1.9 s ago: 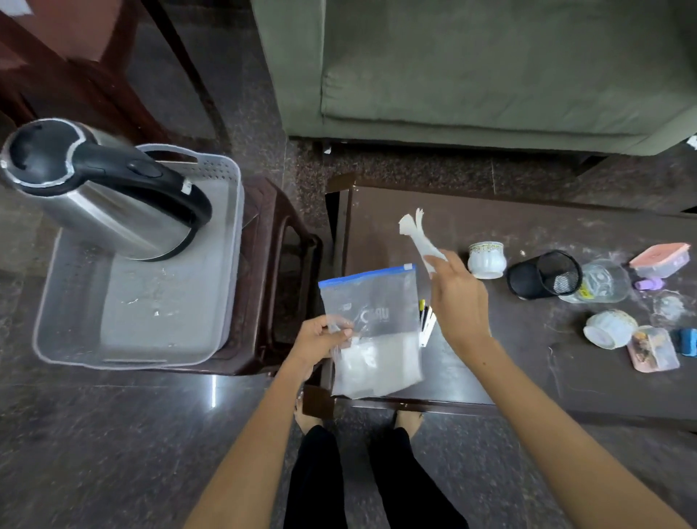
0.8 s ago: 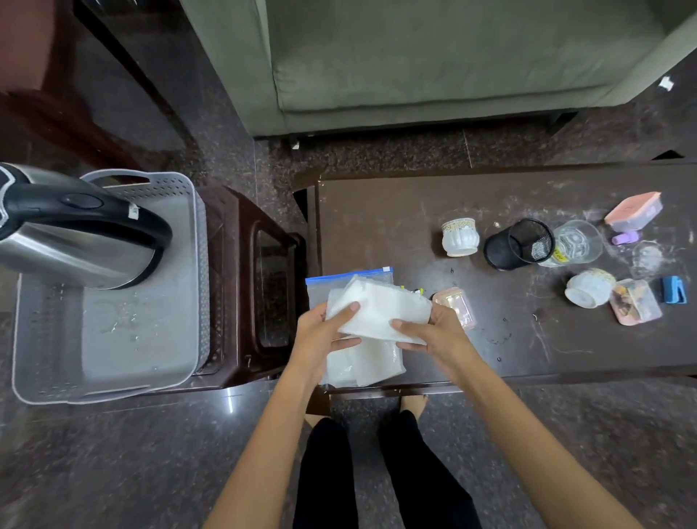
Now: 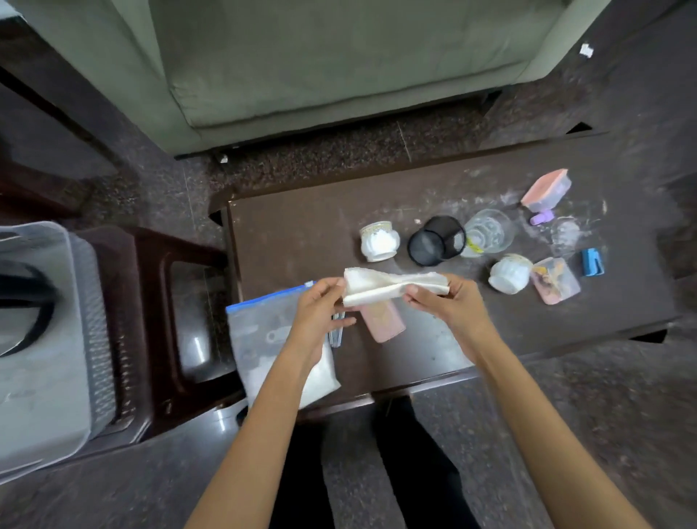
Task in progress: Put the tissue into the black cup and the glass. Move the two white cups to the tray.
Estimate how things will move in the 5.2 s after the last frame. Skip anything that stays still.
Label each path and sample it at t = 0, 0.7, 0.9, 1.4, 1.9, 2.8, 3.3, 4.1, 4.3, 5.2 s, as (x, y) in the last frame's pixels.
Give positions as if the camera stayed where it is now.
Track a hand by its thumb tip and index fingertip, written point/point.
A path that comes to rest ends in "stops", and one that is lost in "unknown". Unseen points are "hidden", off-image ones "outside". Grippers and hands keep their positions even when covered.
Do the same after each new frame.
white folded tissue: (392, 285) (437, 241) stops
white patterned teacup: (379, 241) (379, 241) (379, 241) (379, 241) (369, 245) (437, 300) (493, 307) (457, 326) (389, 351) outside
white patterned teacup: (510, 274) (510, 274) (510, 274) (510, 274) (510, 274) (510, 274) (501, 275) (485, 307) (436, 320) (74, 385)
left hand: (348, 281)/(356, 281) (408, 255)/(416, 255) (408, 253)/(414, 256) (406, 254)/(413, 256) (359, 265)/(367, 263) (440, 300)/(439, 305) (499, 308)/(491, 311) (460, 334)/(455, 334) (387, 363)/(386, 362) outside
right hand: (415, 287)/(413, 281) (445, 245)/(451, 227) (435, 230)/(457, 218) (457, 222)/(459, 212) (381, 252)/(372, 218) (476, 321)/(460, 305) (511, 288)/(527, 258) (520, 334)/(494, 323) (475, 351)/(447, 344) (95, 419)/(53, 422)

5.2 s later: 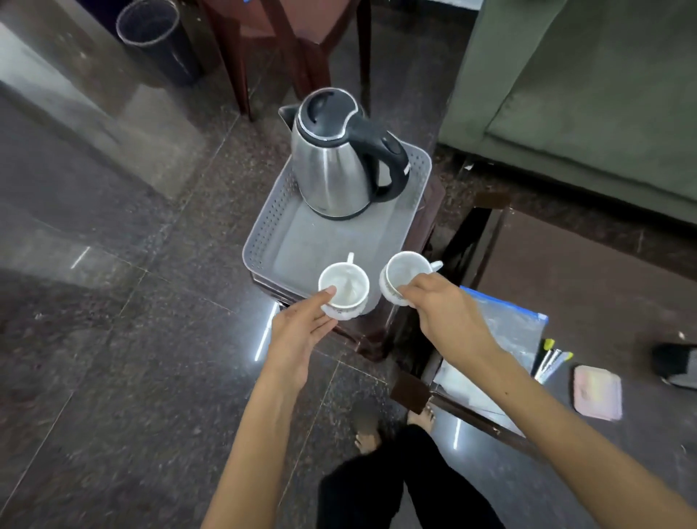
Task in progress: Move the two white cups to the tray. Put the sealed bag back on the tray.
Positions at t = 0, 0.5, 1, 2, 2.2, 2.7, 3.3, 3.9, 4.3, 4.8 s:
white patterned teacup: (343, 289) (295, 239) (296, 233) stops
white patterned teacup: (405, 275) (346, 242) (337, 240) stops
left hand: (329, 289)/(332, 293) (283, 239)/(286, 245) (289, 236)/(293, 240) (280, 231)/(288, 231) (281, 231)/(287, 230) (281, 228)/(282, 227) (303, 237)/(301, 227) (607, 411)/(613, 408) (688, 452)/(692, 448) (601, 399)/(603, 397)
right hand: (427, 310)/(399, 292) (360, 263)/(341, 248) (344, 258)/(348, 240) (349, 240)/(343, 233) (349, 240)/(343, 233) (349, 241)/(344, 234) (376, 257)/(377, 253) (657, 442)/(650, 433) outside (663, 430)/(651, 420)

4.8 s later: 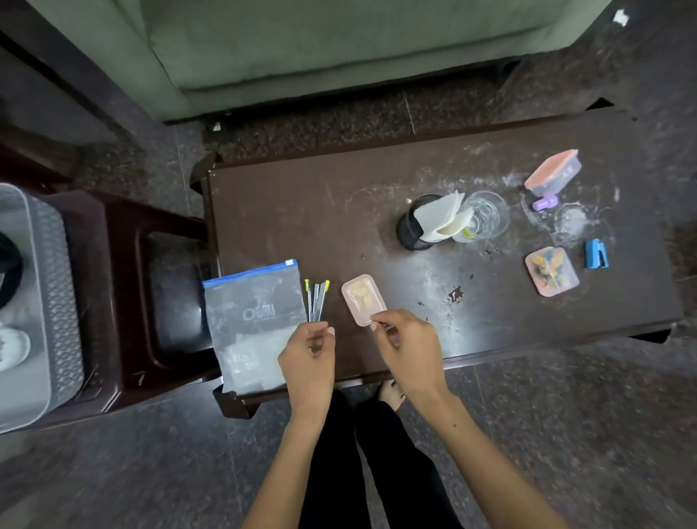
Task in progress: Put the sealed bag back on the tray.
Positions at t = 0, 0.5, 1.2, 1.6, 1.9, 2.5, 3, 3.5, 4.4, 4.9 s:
clear zip bag with blue seal: (257, 325) (257, 324) (249, 326) (259, 315) (262, 319) (263, 313) (281, 305) (262, 333) (108, 362) outside
left hand: (324, 328)/(326, 324) (234, 333)/(236, 324) (221, 320)/(226, 324) (225, 323)/(217, 297) (225, 333)/(227, 311) (218, 340)/(224, 337) (230, 329)/(225, 318) (235, 307)/(238, 311) (30, 341)/(36, 341) outside
right hand: (374, 324)/(368, 319) (286, 331)/(280, 314) (291, 315)/(299, 300) (282, 305)/(282, 290) (292, 311)/(280, 290) (296, 268)/(279, 295) (288, 299)/(289, 286) (274, 327)/(273, 322) (115, 347)/(115, 326) outside/(6, 277)

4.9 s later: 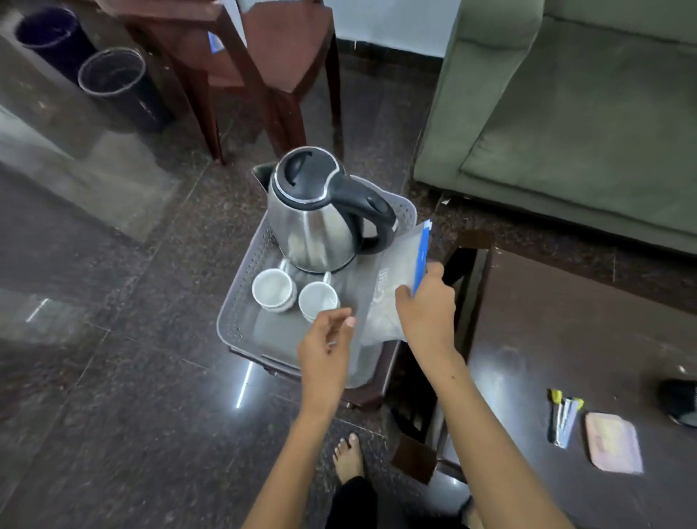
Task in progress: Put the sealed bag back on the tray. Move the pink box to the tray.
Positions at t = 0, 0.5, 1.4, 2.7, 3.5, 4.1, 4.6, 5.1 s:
clear zip bag with blue seal: (392, 284) (384, 268) (393, 259) stops
small pink-lidded box: (613, 443) (613, 443) (613, 443) outside outside (588, 449) (301, 356) (250, 336)
pink-lidded box with colorful contents: outside outside outside outside outside outside (387, 360) (306, 357)
left hand: (351, 319)/(352, 312) (348, 311)/(354, 304) (502, 374)/(514, 373) outside outside (569, 449)/(573, 460) (284, 360)/(289, 366) (234, 336)/(240, 346)
right hand: (408, 285)/(421, 274) (388, 271)/(410, 254) (549, 390)/(543, 377) outside outside outside/(665, 452) (388, 338)/(382, 339) (327, 346)/(331, 335)

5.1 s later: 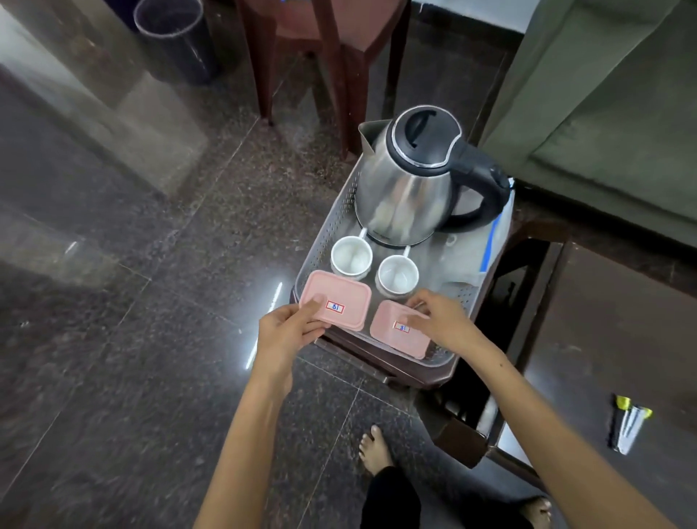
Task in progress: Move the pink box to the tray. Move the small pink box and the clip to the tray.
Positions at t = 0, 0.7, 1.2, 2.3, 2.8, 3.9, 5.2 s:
small pink-lidded box: (334, 300) (364, 302) (337, 295) (335, 292) (334, 303) stops
pink-lidded box with colorful contents: (400, 328) (406, 326) (406, 326) (399, 321) (457, 325) hidden hidden
left hand: (320, 299)/(323, 309) (303, 277)/(314, 287) (313, 291)/(320, 290) (349, 311)/(350, 305) (445, 328)/(444, 323) outside outside
right hand: (402, 320)/(405, 310) (385, 300)/(386, 301) (360, 300)/(367, 298) (405, 325)/(401, 301) (470, 347)/(468, 336) outside outside

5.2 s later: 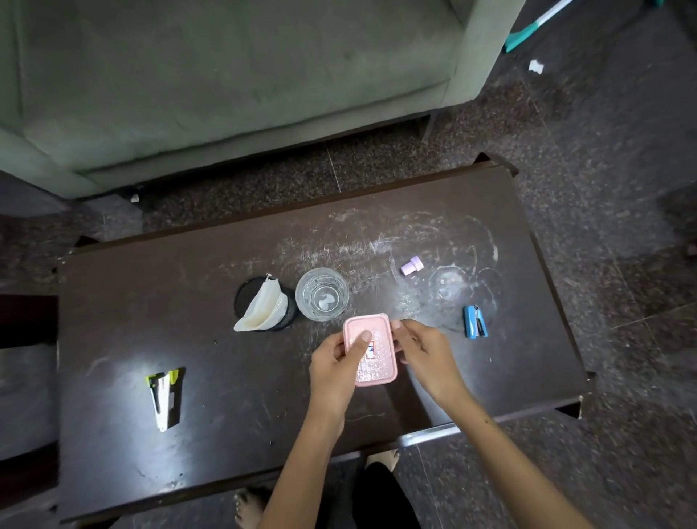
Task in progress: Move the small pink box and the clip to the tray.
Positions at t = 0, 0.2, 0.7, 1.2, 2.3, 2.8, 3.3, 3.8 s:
small pink-lidded box: (369, 349) (365, 353) (362, 356) (140, 463) outside outside outside outside
small purple clip: (411, 266) (411, 266) (399, 305) (196, 432) outside outside outside outside
left hand: (366, 335)/(362, 335) (361, 338)/(356, 338) (357, 340)/(352, 338) (112, 455)/(124, 454) outside outside outside outside
right hand: (392, 323)/(380, 336) (413, 312)/(405, 311) (403, 306)/(401, 299) (175, 433)/(181, 428) outside outside outside outside

